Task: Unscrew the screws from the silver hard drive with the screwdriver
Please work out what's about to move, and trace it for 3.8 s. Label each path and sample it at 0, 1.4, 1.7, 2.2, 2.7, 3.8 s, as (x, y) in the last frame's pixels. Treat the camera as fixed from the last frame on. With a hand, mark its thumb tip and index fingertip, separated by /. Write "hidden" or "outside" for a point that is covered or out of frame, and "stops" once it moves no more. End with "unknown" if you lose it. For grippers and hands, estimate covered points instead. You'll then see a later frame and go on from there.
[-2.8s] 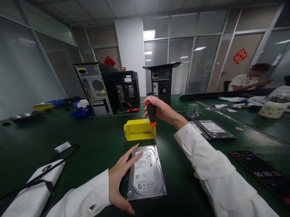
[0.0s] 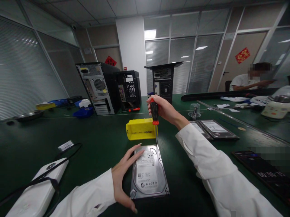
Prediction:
red and black screwdriver: (155, 119) (157, 120) (156, 120) (158, 120) (157, 120) (181, 108)
left hand: outside/(142, 151) (132, 160)/(132, 139) (125, 146)/(123, 136) (131, 135)/(125, 131) (130, 133)/(128, 124) (139, 142)/(144, 141)
right hand: (153, 97)/(148, 102) (155, 95)/(150, 102) (153, 96)/(149, 104) (150, 99)/(153, 104) (149, 98)/(151, 105) (187, 84)/(181, 90)

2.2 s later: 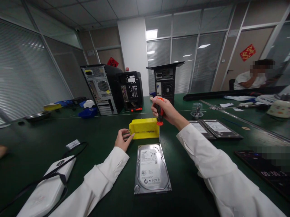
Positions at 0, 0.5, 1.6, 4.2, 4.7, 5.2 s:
red and black screwdriver: (160, 119) (158, 119) (183, 107) (170, 140) stops
left hand: (134, 134)/(128, 130) (134, 132)/(131, 123) (142, 140)/(147, 140) (135, 145)/(143, 137) (137, 143)/(143, 137) (137, 143)/(143, 137)
right hand: (153, 99)/(155, 105) (152, 99)/(154, 105) (188, 84)/(183, 90) unknown

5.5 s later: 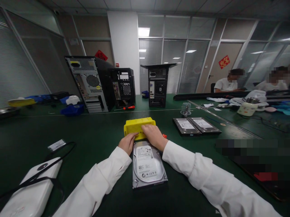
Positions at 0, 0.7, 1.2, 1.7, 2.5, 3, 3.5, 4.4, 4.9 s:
left hand: (134, 137)/(139, 135) (134, 140)/(136, 140) (134, 140)/(137, 140) (134, 139)/(137, 140) (137, 140)/(140, 140) (134, 144)/(137, 139) (134, 146)/(137, 140) (133, 149)/(137, 143) (129, 155)/(129, 151)
right hand: (141, 135)/(142, 129) (143, 139)/(144, 132) (143, 137)/(143, 132) (134, 138)/(133, 134) (136, 145)/(135, 145) (135, 146)/(132, 146) (135, 147)/(132, 147) (136, 147)/(134, 149) (136, 143)/(135, 146)

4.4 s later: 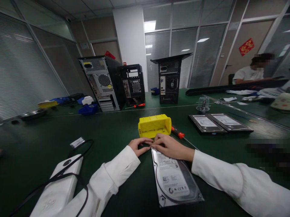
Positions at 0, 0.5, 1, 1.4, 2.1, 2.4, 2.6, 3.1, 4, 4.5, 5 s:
left hand: (149, 148)/(153, 142) (147, 154)/(146, 150) (146, 151)/(144, 148) (147, 150)/(144, 149) (145, 147)/(143, 147) (148, 146)/(145, 147) (151, 147)/(149, 148) (152, 147)/(151, 148) (150, 146)/(149, 147) (149, 147)/(151, 148) (150, 147)/(152, 147)
right hand: (153, 146)/(151, 148) (154, 142)/(151, 145) (154, 140)/(153, 144) (154, 142)/(153, 146) (154, 142)/(153, 145) (154, 141)/(153, 145) (154, 144)/(151, 144) stops

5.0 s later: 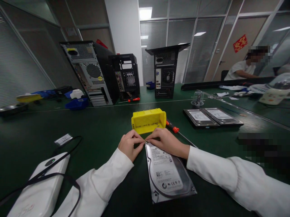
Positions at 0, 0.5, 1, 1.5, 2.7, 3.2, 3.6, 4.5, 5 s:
red and black screwdriver: (175, 130) (175, 130) (175, 130) (175, 130) (173, 128) (183, 109) (177, 80) (143, 107) (143, 108)
right hand: (149, 141)/(145, 141) (147, 145)/(145, 143) (150, 147)/(144, 144) (152, 148)/(144, 144) (166, 128)/(170, 124) (178, 107)/(176, 109) (171, 66)/(170, 60) (135, 99)/(136, 87) (134, 100)/(135, 89)

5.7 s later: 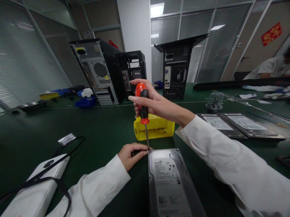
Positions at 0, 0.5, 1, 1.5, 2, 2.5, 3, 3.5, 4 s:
red and black screwdriver: (144, 116) (147, 117) (146, 118) (144, 119) (146, 119) (150, 119) (153, 117) (152, 119) (151, 121)
left hand: (147, 152)/(152, 150) (148, 152)/(153, 150) (147, 152)/(153, 150) (149, 153)/(152, 150) (151, 152)/(151, 151) (152, 151)/(153, 150) (153, 152)/(153, 150) (150, 164)/(152, 150) (151, 166)/(152, 150)
right hand: (135, 100)/(131, 85) (144, 100)/(135, 90) (139, 104)/(134, 91) (132, 106)/(131, 91) (137, 92)/(135, 93) (136, 100)/(133, 85) (144, 86)/(134, 86) (138, 97)/(129, 89) (145, 95)/(129, 90)

